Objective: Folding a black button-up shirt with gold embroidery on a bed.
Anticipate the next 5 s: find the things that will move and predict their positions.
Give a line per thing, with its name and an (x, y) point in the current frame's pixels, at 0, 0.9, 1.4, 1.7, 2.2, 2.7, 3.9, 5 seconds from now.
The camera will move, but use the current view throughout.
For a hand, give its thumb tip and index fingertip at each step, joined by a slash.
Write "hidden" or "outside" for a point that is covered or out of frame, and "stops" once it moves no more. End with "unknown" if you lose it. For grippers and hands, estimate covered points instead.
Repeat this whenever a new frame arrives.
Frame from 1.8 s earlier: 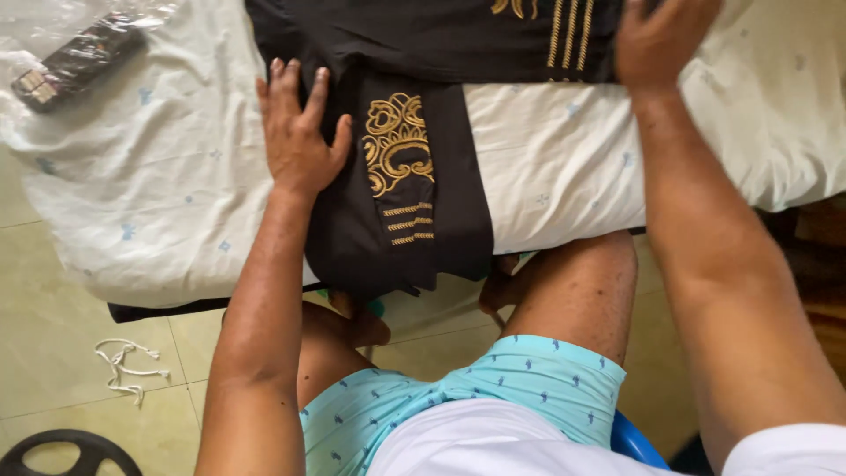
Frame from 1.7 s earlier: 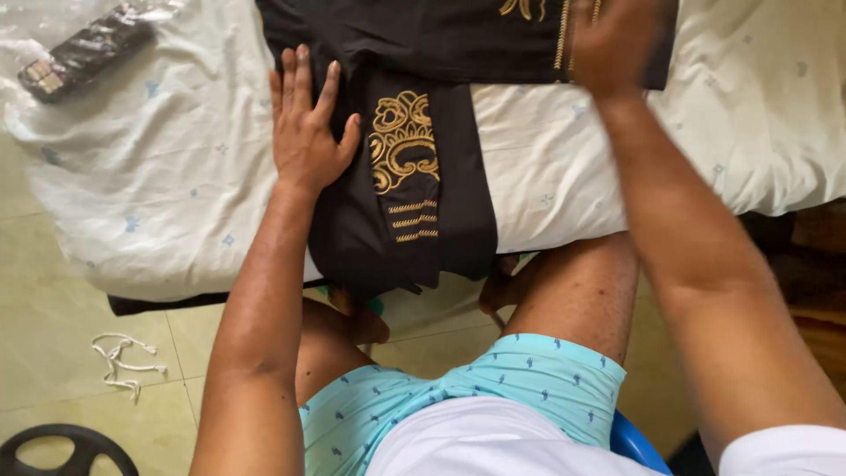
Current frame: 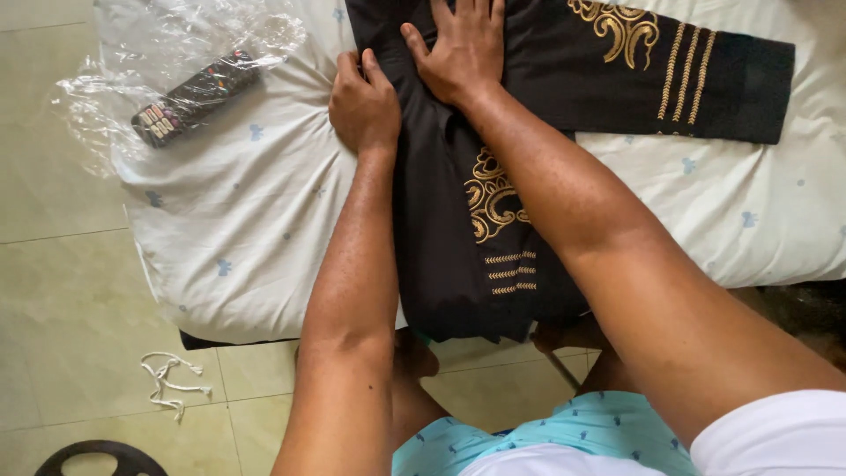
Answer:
black shirt with gold embroidery: (482, 112) (506, 93) (500, 77) (491, 58) (485, 61) (476, 142) (469, 163) (472, 177)
left hand: (366, 52)/(360, 62) (434, 211)/(436, 219) (445, 245)/(443, 235) (447, 253)/(442, 241) (440, 241)/(435, 234) (439, 278)/(434, 265) (391, 251)/(377, 259) (423, 229)/(410, 219)

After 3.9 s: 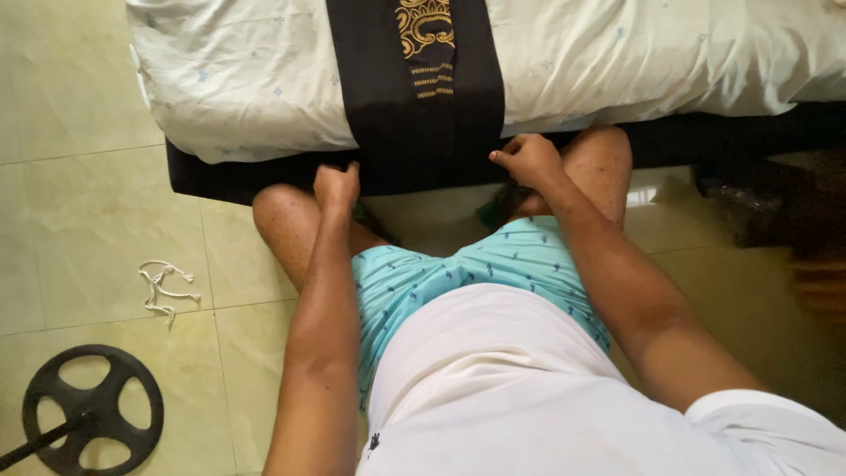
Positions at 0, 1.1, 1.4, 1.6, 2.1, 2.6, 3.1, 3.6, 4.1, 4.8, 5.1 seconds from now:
black shirt with gold embroidery: (416, 66) (412, 58) (406, 40) (401, 17) (398, 9) outside outside outside outside outside outside
left hand: (358, 162)/(348, 173) (373, 105)/(364, 102) (379, 70)/(374, 60) (392, 63)/(364, 28) (390, 71)/(363, 32) (380, 72)/(351, 40) (373, 101)/(371, 107) (431, 138)/(424, 142) (448, 131)/(441, 123) (451, 133)/(444, 130) (464, 161)/(452, 160)
right hand: (487, 159)/(498, 156) (464, 135)/(474, 134) (440, 87)/(442, 77) (403, 69)/(410, 31) (400, 77)/(408, 33) (390, 73)/(397, 29) (370, 96)/(361, 64) (365, 86)/(367, 43) (360, 88)/(359, 43) (364, 84)/(363, 39) (366, 84)/(365, 39)

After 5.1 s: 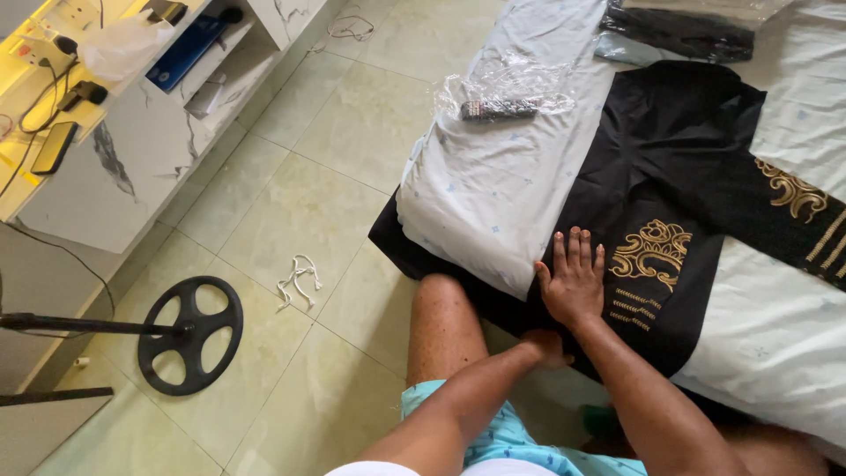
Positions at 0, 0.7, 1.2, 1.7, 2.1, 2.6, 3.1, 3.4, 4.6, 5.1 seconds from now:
black shirt with gold embroidery: (661, 205) (620, 211) (612, 199) (611, 201) (617, 196) (622, 193) (619, 198) (621, 197) (622, 203) (611, 198)
left hand: (572, 359)/(560, 348) (609, 279)/(598, 278) (578, 235)/(575, 198) (576, 234)/(583, 200) (579, 228)/(582, 197) (605, 185)/(607, 169) (603, 174)/(603, 170) (601, 170)/(602, 165) (612, 181)/(608, 150) (626, 141)/(633, 114)
right hand: (537, 264)/(559, 233) (589, 263)/(616, 234) (574, 256)/(605, 229) (590, 240)/(622, 219) (594, 236)/(628, 214) (651, 158)/(649, 143) (628, 149)/(637, 132) (622, 151)/(640, 131) (618, 154)/(648, 135) (622, 156)/(652, 128)

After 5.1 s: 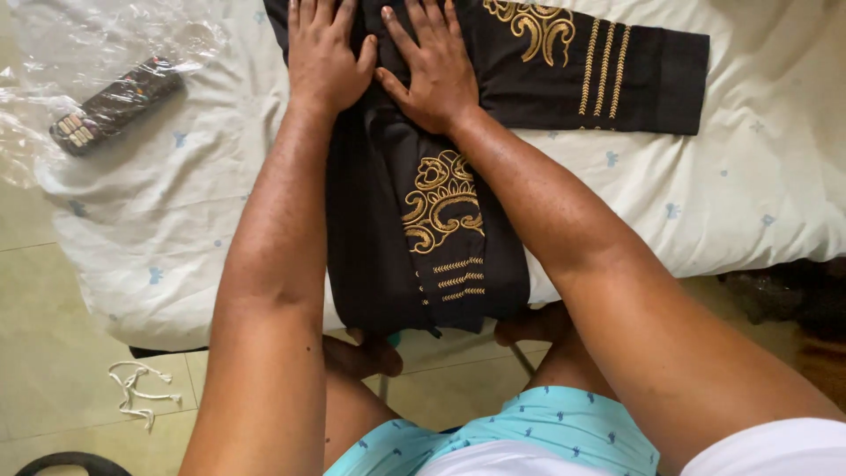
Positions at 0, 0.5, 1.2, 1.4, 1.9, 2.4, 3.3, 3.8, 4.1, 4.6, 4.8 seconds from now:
black shirt with gold embroidery: (403, 132) (412, 128) (415, 123) (418, 122) (419, 125) (421, 120) (409, 153) (420, 188) (404, 204) (411, 218) (397, 225)
right hand: (379, 71)/(389, 8) (380, 69)/(394, 2) (525, 58)/(565, 10) (552, 62)/(595, 15) (605, 81)/(643, 37) (595, 81)/(638, 30) (670, 89)/(685, 100) (610, 71)/(612, 61) (444, 346)/(409, 338) (459, 399)/(433, 390) (452, 399)/(425, 388)

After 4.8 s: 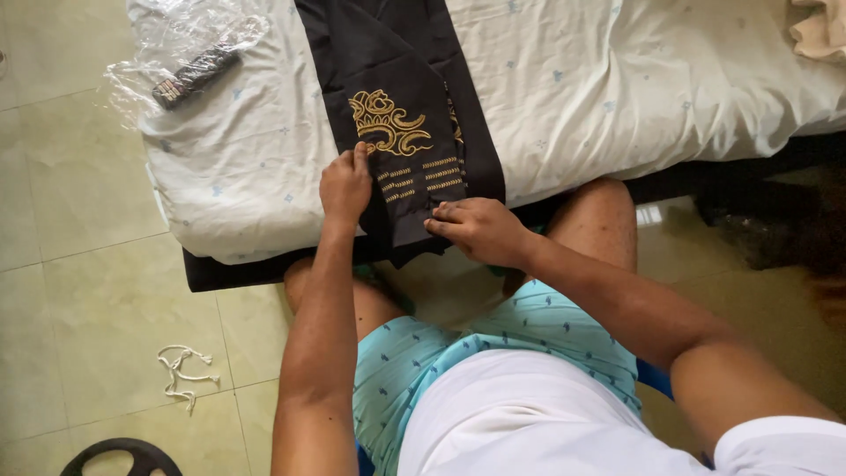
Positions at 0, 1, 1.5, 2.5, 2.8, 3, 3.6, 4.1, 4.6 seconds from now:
black shirt with gold embroidery: (397, 95) (398, 71) (384, 81) (387, 86) (387, 86) (389, 85) (388, 71) (384, 53) (391, 36)
left hand: (367, 153)/(363, 156) (387, 110)/(362, 91) (346, 123)/(342, 125) (343, 119)/(340, 118) (346, 117)/(343, 115) (352, 114)/(351, 117) (363, 118)/(354, 132) outside unknown
right hand: (453, 239)/(429, 224) (428, 41)/(434, 40) (406, 47)/(411, 44) (389, 50)/(398, 47) (399, 33)/(406, 35) (396, 38)/(402, 39) (399, 16)/(404, 17) (407, 8)/(415, 12) (411, 6)/(419, 8)

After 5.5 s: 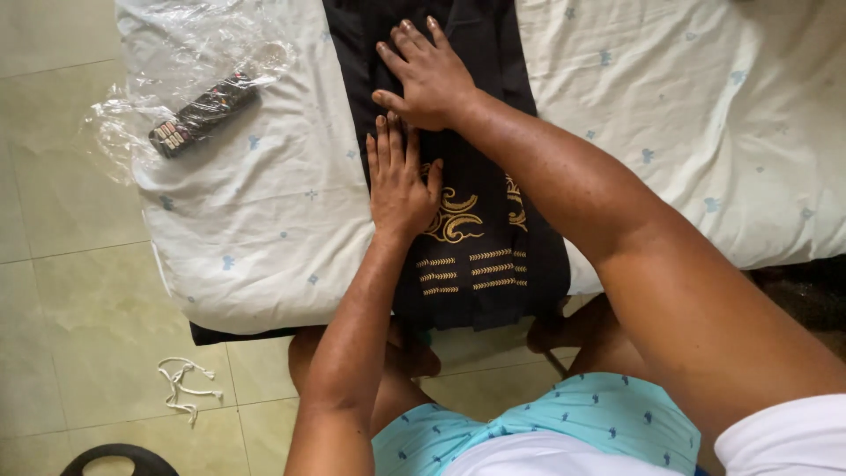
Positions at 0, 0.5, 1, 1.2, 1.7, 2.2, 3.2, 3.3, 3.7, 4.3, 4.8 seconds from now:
black shirt with gold embroidery: (449, 139) (447, 141) (444, 177) (466, 199) (448, 223) (452, 247) (440, 184) stops
left hand: (438, 161)/(407, 119) (440, 159)/(408, 121) (360, 224)/(346, 212) (383, 302)/(380, 304) (405, 327)/(399, 325) (391, 342)/(380, 339) (451, 112)/(452, 108) (450, 108)/(451, 106) (454, 110)/(455, 102) (457, 141)/(431, 87) (456, 138)/(431, 88)
right hand: (377, 95)/(381, 38) (352, 90)/(357, 24) (483, 269)/(496, 225) (550, 286)/(565, 266) (532, 300)/(546, 306) (546, 307)/(561, 306) (465, 138)/(471, 129) (467, 135)/(473, 130) (472, 124)/(478, 127) (473, 134)/(483, 138) (457, 188)/(472, 144)

